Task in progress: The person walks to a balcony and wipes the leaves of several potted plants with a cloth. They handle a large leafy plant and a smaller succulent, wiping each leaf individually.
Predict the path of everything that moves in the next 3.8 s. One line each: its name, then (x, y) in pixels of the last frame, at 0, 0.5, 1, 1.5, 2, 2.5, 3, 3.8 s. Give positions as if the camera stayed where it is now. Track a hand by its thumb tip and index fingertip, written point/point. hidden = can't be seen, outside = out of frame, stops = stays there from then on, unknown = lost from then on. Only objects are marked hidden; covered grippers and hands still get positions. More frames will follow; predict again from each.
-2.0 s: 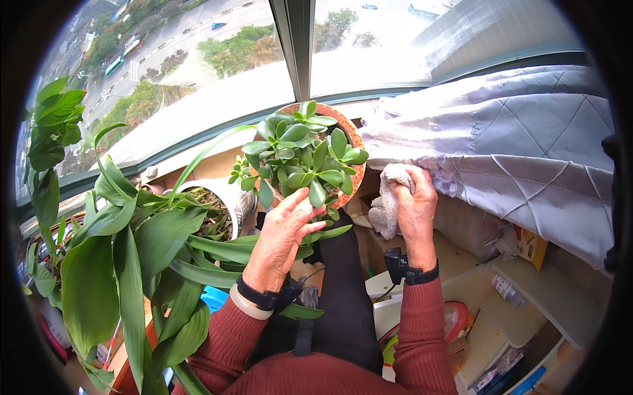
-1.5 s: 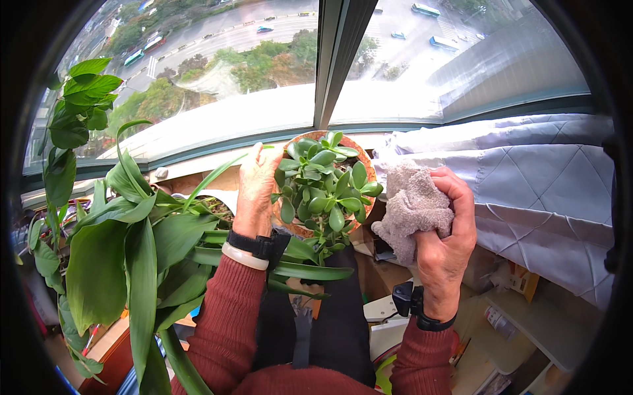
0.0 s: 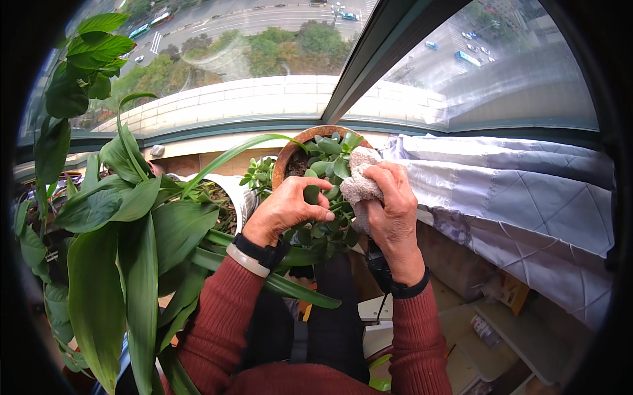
pale pinkish-grey cloth: (362, 183) (355, 185) (347, 180) (352, 184) (334, 184) (384, 195) (433, 205) (356, 161)
left hand: (331, 212)/(332, 193) (323, 201)/(326, 192) (316, 198)/(320, 187) (312, 198)/(318, 178) (316, 201)/(326, 188) (305, 163)/(277, 128) (344, 124)/(322, 108) (337, 191)/(354, 161)
right hand: (361, 192)/(367, 173) (362, 197)/(357, 182) (347, 202)/(338, 192) (364, 193)/(361, 176) (339, 194)/(334, 182) (404, 195)/(401, 175) (454, 202)/(464, 188) (364, 162)/(361, 150)

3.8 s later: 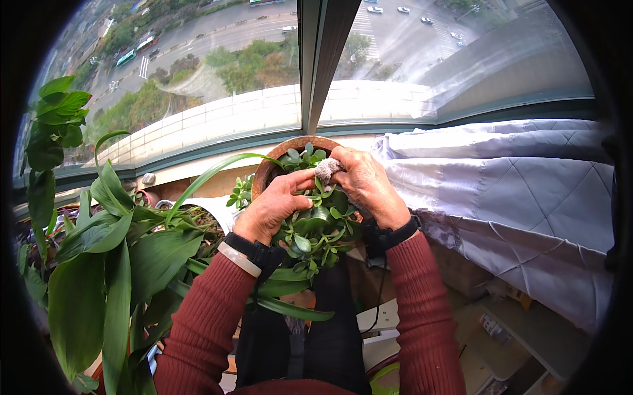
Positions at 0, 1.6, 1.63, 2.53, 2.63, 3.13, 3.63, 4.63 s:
pale pinkish-grey cloth: (329, 171) (326, 164) (329, 161) (341, 168) (327, 180) (346, 185) (367, 188) hidden
left hand: (310, 206)/(327, 171) (308, 224)/(321, 197) (308, 224)/(321, 198) (304, 228)/(319, 203) (304, 228)/(319, 204) (299, 227)/(315, 202) (294, 221)/(303, 196) (274, 207)/(273, 175)
right hand: (338, 171)/(333, 158) (333, 164)/(331, 156) (338, 160)/(337, 153) (344, 170)/(344, 160) (336, 179)/(337, 170) (356, 188)/(355, 178) (367, 190)/(367, 182) (348, 231)/(349, 215)

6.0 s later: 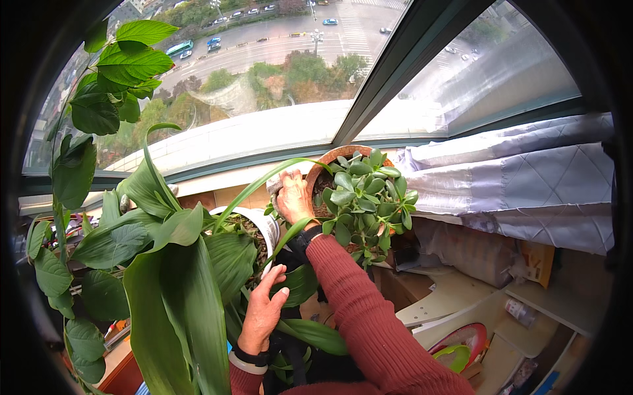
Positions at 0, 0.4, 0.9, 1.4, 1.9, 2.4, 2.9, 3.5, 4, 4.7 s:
pale pinkish-grey cloth: (280, 183) (331, 146) (297, 195) (335, 256) (402, 274) (403, 225) (382, 227) (374, 235) (365, 260) (352, 251)
left hand: (287, 293)/(282, 267) (283, 300)/(280, 272) (291, 292)/(288, 266) (324, 277)/(323, 249) (366, 257)/(352, 224) (366, 236)/(354, 211) (353, 224)/(353, 201) (353, 222)/(354, 203) (315, 234)/(316, 221) (320, 222)/(331, 211)
right hand: (287, 190)/(285, 174) (314, 159)/(335, 141) (300, 218)/(296, 199) (348, 282)/(344, 259) (409, 284)/(414, 261) (410, 235)/(414, 207) (365, 240)/(362, 218) (373, 249)/(365, 230) (382, 268)/(372, 244) (360, 258)/(352, 237)

